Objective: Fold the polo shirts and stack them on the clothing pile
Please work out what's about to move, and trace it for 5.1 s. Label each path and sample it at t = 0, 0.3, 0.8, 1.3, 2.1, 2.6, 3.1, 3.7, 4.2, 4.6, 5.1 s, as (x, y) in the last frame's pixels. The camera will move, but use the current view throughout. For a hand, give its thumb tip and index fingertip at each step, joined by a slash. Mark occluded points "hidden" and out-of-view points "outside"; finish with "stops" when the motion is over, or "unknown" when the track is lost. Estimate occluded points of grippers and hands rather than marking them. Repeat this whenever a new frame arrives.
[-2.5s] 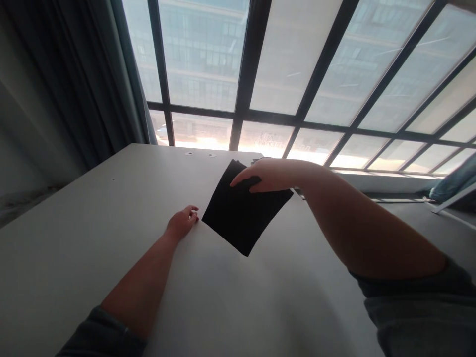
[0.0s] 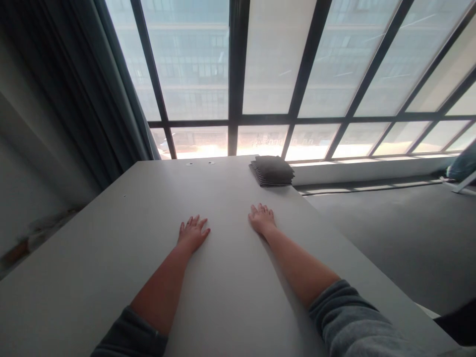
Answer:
left hand: (208, 229)/(206, 219) (208, 231)/(206, 220) (205, 251)/(200, 236) (207, 251)/(205, 235) (210, 252)/(210, 237) (209, 254)/(209, 238) stops
right hand: (250, 214)/(253, 206) (237, 227)/(239, 215) (236, 243)/(236, 228) (241, 245)/(238, 231) unknown

